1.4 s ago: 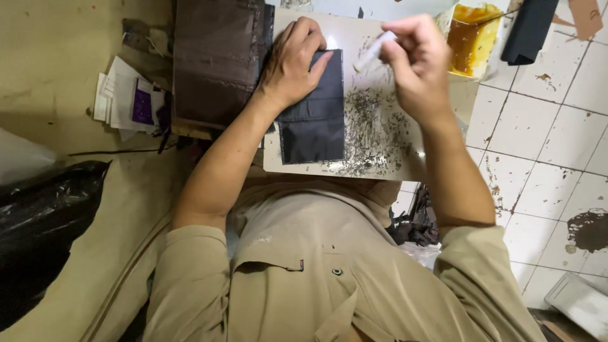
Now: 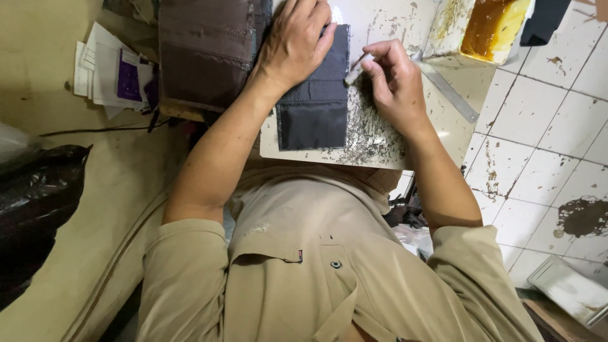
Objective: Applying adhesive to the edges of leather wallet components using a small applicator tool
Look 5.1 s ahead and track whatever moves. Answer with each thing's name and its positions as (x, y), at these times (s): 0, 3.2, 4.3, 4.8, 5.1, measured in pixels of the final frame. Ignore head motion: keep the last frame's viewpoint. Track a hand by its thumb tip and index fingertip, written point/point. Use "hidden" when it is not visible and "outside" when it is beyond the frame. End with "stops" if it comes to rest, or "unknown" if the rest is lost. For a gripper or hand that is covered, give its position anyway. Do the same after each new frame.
white glue applicator stick: (359, 69) (414, 90) (408, 76) (411, 77) (383, 92)
black lined wallet panel: (313, 88) (321, 96) outside outside outside
left hand: (334, 24)/(326, 17) (350, 33)/(349, 8) outside outside (195, 37)/(138, 19)
right hand: (365, 60)/(365, 53) (431, 91)/(435, 84) (422, 75)/(427, 66) (425, 75)/(429, 65) (395, 84)/(397, 76)

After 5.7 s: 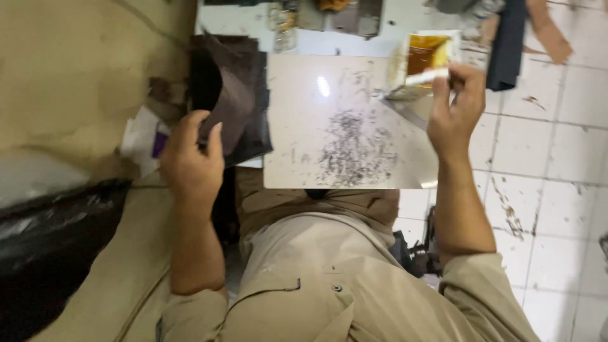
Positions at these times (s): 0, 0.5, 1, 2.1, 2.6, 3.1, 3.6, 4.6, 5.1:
white glue applicator stick: (427, 77) (422, 55) (430, 60) (332, 70) (334, 82) (335, 93) (337, 110) (337, 147) (336, 175)
brown lined wallet panel: (231, 100) (306, 134) (306, 135) (306, 132) (307, 130) (308, 131) (308, 131) hidden hidden
left hand: (214, 123)/(206, 116) (317, 97)/(321, 91) (310, 83)/(304, 73) (313, 84)/(305, 82) stops
right hand: (444, 77)/(449, 70) (427, 50)/(431, 46) (438, 48)/(439, 45) (336, 61)/(337, 59) (337, 73)/(338, 71) (338, 84)/(339, 83) (341, 105)/(342, 102) (340, 147)/(339, 140) (339, 175)/(335, 170)

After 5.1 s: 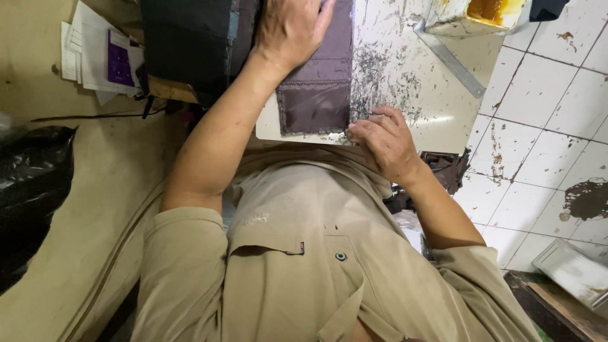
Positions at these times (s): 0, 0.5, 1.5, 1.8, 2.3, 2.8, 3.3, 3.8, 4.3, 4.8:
white glue applicator stick: (351, 135) (416, 58) (412, 51) (410, 52) (409, 51) (407, 51) (407, 51) (413, 57) outside outside
brown lined wallet panel: hidden (313, 65) outside outside outside outside outside stops
black lined wallet panel: (186, 36) (186, 36) (186, 36) (186, 36) (186, 36) (186, 36) (186, 36) (198, 38) (349, 108) (310, 61)
brown lined wallet panel: hidden hidden hidden hidden hidden hidden hidden hidden outside (210, 34)
right hand: (354, 135)/(351, 128) (435, 56)/(439, 47) (427, 47)/(431, 38) (426, 47)/(429, 38) (424, 47)/(428, 38) (423, 47)/(427, 39) (423, 47)/(428, 37) (431, 53)/(434, 45) outside outside

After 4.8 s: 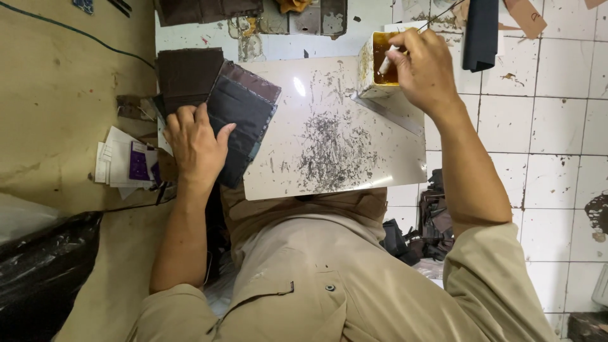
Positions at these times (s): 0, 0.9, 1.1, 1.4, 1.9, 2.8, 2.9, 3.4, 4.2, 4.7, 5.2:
white glue applicator stick: (389, 60) (426, 66) (466, 39) (420, 49) (321, 87) (288, 93) (290, 98) (297, 113) (307, 130) (310, 148) (321, 177)
black lined wallet panel: (234, 128) (205, 143) (207, 176) (262, 163) (279, 143) (274, 143) (275, 143) (275, 144) stops
left hand: (232, 125)/(203, 107) (192, 131)/(194, 131) (194, 153)/(198, 151) (272, 150)/(294, 150) (284, 125)/(259, 90) (280, 124)/(260, 100) stops
right hand: (392, 53)/(393, 46) (437, 52)/(434, 41) (485, 20)/(490, 12) (431, 32)/(435, 34) (331, 77)/(327, 70) (288, 83)/(288, 82) (290, 89)/(289, 86) (300, 103)/(298, 101) (313, 124)/(308, 118) (314, 147)/(310, 142) (324, 179)/(319, 175)

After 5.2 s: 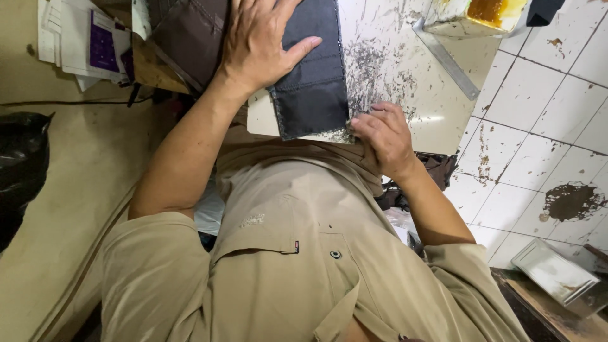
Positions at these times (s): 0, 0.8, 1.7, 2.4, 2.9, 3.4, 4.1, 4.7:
white glue applicator stick: (352, 125) (406, 52) (406, 51) (511, 22) outside outside outside (349, 12)
black lined wallet panel: (309, 66) (305, 8) outside outside outside outside hidden hidden
brown lined wallet panel: (192, 36) (192, 36) (192, 36) (241, 43) hidden (325, 82) (297, 60) (296, 50)
left hand: (318, 39)/outside outside outside (227, 79)/(161, 34) (227, 62)/(227, 43) outside (324, 19)/outside (324, 17)/outside
right hand: (355, 128)/(352, 123) (425, 47)/(429, 37) (421, 47)/(423, 37) (542, 26)/(541, 19) outside outside outside outside

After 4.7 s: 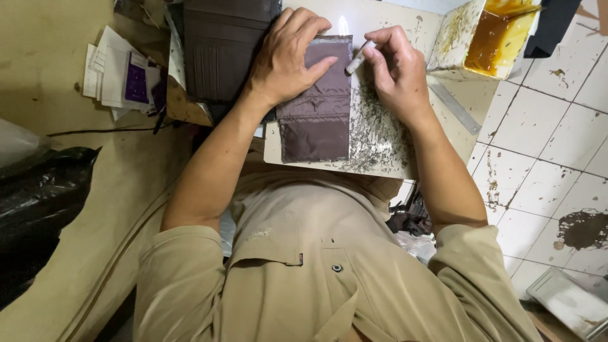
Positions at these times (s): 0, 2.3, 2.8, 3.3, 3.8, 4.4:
white glue applicator stick: (360, 58) (369, 136) (353, 95) (351, 126) (400, 106) (403, 101)
brown lined wallet panel: (315, 99) hidden (315, 99) (315, 98) (320, 108) outside
right hand: (367, 48)/(368, 43) (379, 135)/(380, 129) (357, 91)/(360, 85) (351, 125)/(353, 115) (417, 106)/(419, 98) (416, 100)/(419, 91)

